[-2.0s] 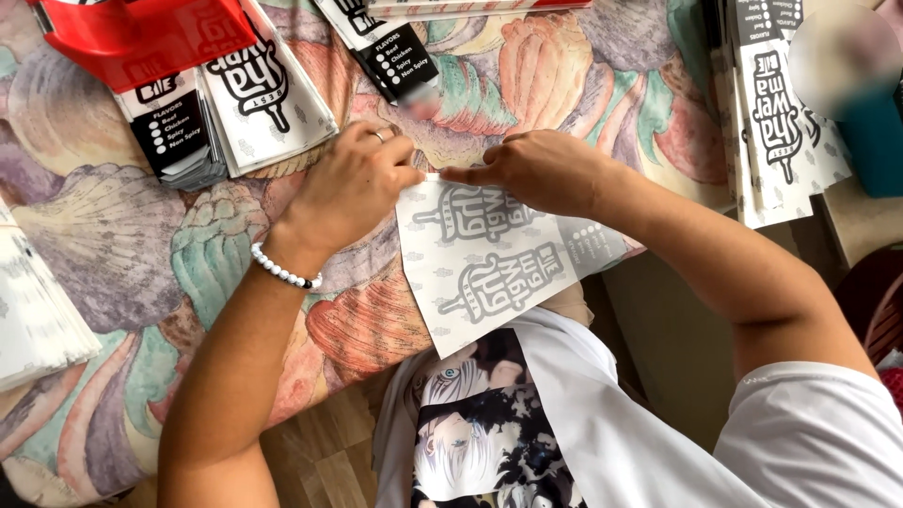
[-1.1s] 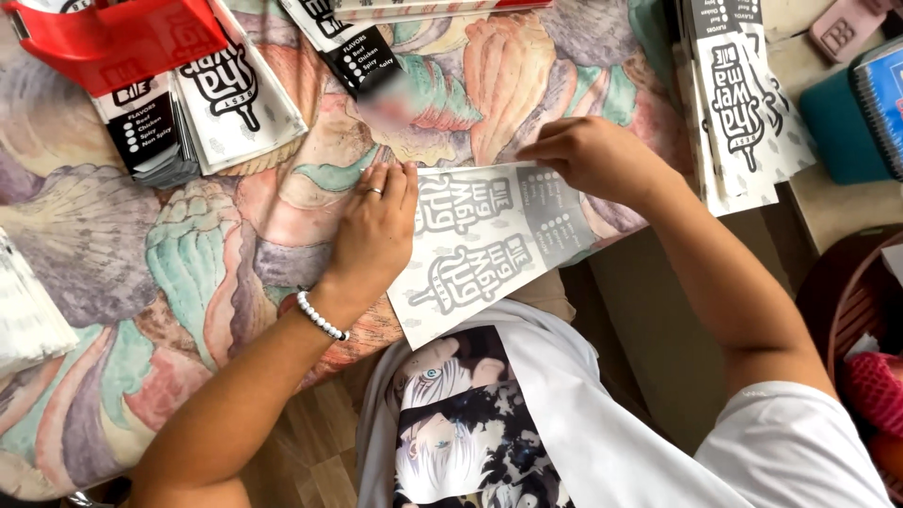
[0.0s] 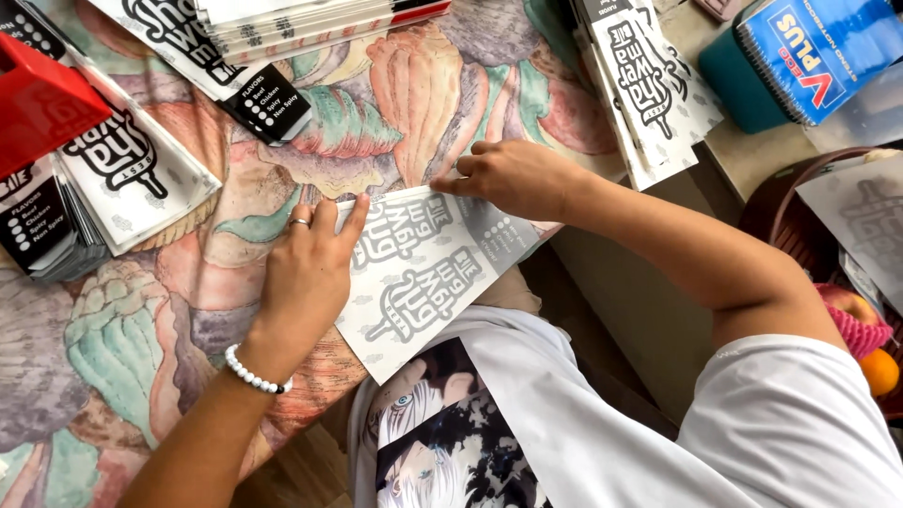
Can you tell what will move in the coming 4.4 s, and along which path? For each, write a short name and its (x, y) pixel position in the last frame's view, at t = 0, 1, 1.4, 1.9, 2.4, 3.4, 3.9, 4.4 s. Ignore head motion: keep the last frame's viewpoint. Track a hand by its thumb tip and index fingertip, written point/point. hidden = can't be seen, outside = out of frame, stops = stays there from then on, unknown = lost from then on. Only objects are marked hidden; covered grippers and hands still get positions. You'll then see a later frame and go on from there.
left hand: (335, 244)/(362, 203) (352, 238)/(372, 199) (348, 235)/(371, 200) (347, 237)/(371, 201) (337, 230)/(352, 201) (324, 243)/(344, 213) (335, 225)/(351, 203) (340, 231)/(364, 209)
right hand: (484, 183)/(446, 188) (469, 191)/(406, 191) (476, 183)/(450, 185) (518, 186)/(518, 183) (415, 215)/(408, 207) (457, 204)/(447, 201) (387, 214)/(375, 204) (473, 205)/(455, 190)

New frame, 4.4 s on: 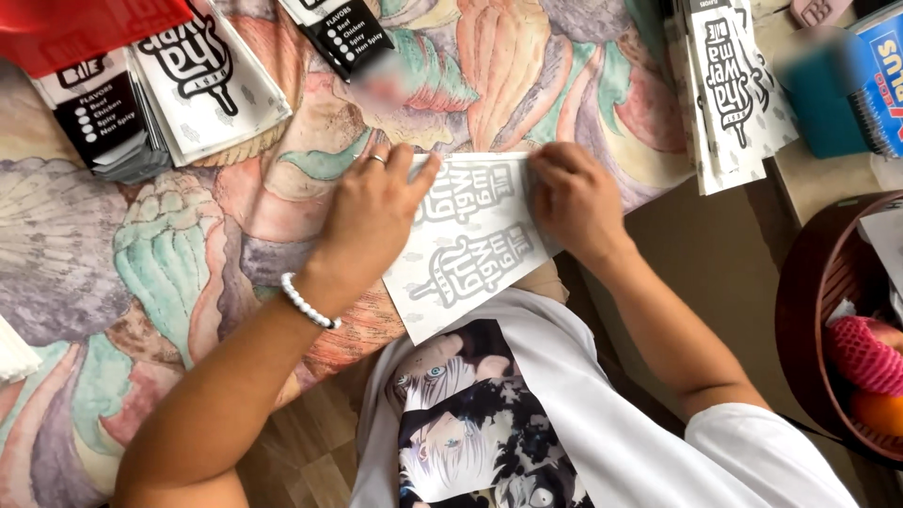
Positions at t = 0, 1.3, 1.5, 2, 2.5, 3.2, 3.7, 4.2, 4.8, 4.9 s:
printed shawarma paper wrapper: (473, 233) (476, 251) (484, 258) (489, 138) (455, 75) (483, 155) (477, 152) (492, 157) (483, 153) (480, 154)
left hand: (402, 188)/(429, 169) (474, 197)/(464, 177) (465, 205)/(465, 189) (420, 158)/(402, 176) (398, 222)/(392, 163) (382, 154)/(380, 146) (371, 157)/(373, 151) (390, 211)/(396, 209) (392, 213)/(392, 217) (390, 213)/(391, 219)
right hand: (537, 184)/(521, 166) (569, 163)/(564, 133) (582, 165)/(587, 130) (539, 174)/(570, 112) (552, 96)/(568, 107) (477, 82)/(470, 81) (437, 223)/(431, 214) (443, 230)/(439, 226) (440, 203)/(435, 202) (442, 203)/(437, 203)

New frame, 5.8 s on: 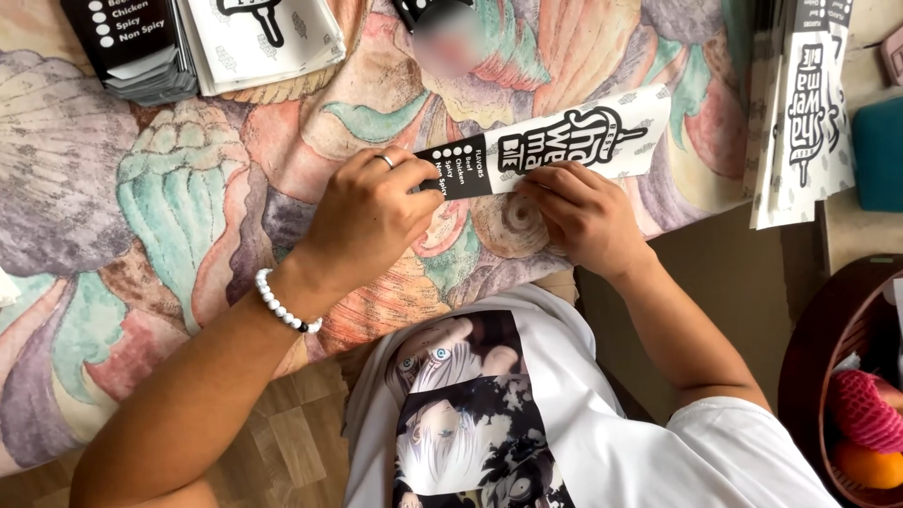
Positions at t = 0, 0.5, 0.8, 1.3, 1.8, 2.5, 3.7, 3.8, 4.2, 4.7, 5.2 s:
left hand: (428, 194)/(435, 199) (428, 203)/(450, 192) (432, 204)/(452, 200) (437, 190)/(455, 195) (449, 206)/(460, 202) (444, 201)/(466, 203) (450, 200)/(458, 202) (448, 199)/(459, 201) (448, 194)/(462, 203) (444, 197)/(487, 191) (463, 189)/(464, 200)
right hand: (534, 188)/(522, 189) (581, 186)/(568, 183) (581, 183)/(568, 182) (605, 179)/(595, 180) (601, 182)/(594, 179) (606, 182)/(596, 180) (578, 174)/(563, 157) (539, 172)/(525, 148) (510, 137)/(494, 127) (681, 88)/(658, 73) (630, 179)/(603, 172)

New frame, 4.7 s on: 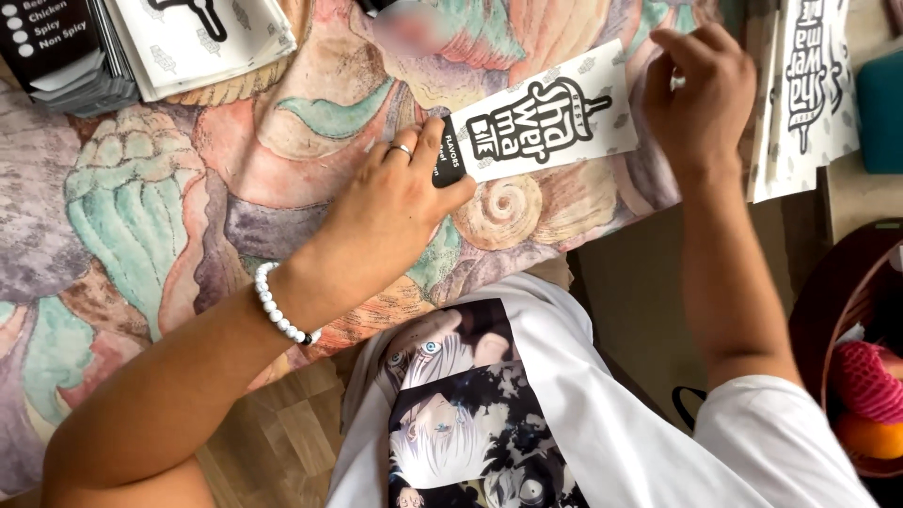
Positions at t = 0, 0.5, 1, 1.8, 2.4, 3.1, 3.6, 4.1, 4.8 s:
printed shawarma paper wrapper: (515, 127) (516, 125) (515, 125) (515, 123) (519, 122) (518, 130) (522, 127) (578, 163) (703, 196)
left hand: (416, 190)/(463, 180) (435, 181)/(437, 193) (444, 183)/(452, 180) (443, 189)/(472, 161) (456, 192)/(488, 170) (411, 190)/(411, 171) (429, 156)/(413, 128) (501, 165)/(507, 166) (633, 143)/(641, 149)
right hand: (668, 54)/(643, 39) (616, 157)/(586, 152) (615, 155)/(595, 155) (534, 126)/(504, 100) (632, 102)/(616, 76) (610, 167)/(602, 163) (612, 171)/(601, 165) (629, 177)/(637, 150) (741, 194)/(750, 196)

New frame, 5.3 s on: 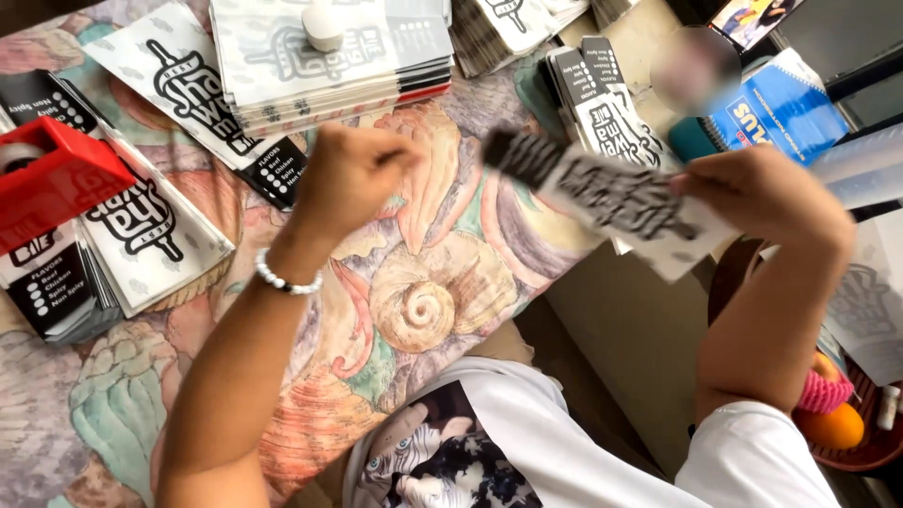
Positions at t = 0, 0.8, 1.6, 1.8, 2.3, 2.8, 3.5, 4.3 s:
printed shawarma paper wrapper: (614, 195) (603, 148) stops
thin bunch of unfolded wrapper sheets: (333, 49) (333, 49) (333, 49) (333, 49) (327, 13) (327, 31) stops
left hand: (418, 145)/(416, 165) (307, 116)/(272, 70) (277, 106)/(267, 74) (267, 87)/(262, 73) (269, 81)/(216, 39) (260, 84)/(261, 76) (251, 80)/(244, 71) (248, 79)/(206, 56)
right hand: (679, 186)/(674, 189) (755, 54)/(756, 35) outside (344, 51)/(335, 3) (289, 45)/(285, 29) (286, 76)/(268, 75) (272, 87)/(271, 83) (271, 65)/(277, 65)

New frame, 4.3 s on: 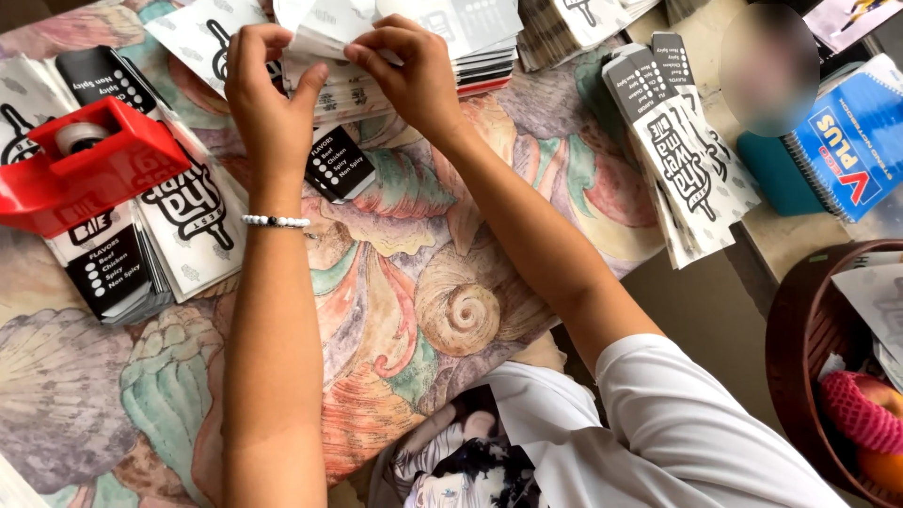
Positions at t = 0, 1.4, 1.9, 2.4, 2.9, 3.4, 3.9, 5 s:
thin bunch of unfolded wrapper sheets: (392, 21) (381, 58) (418, 60) (460, 62) (407, 205) (422, 168) (396, 204) (395, 207)
left hand: (323, 65)/(286, 40) (295, 57)/(275, 67) unknown

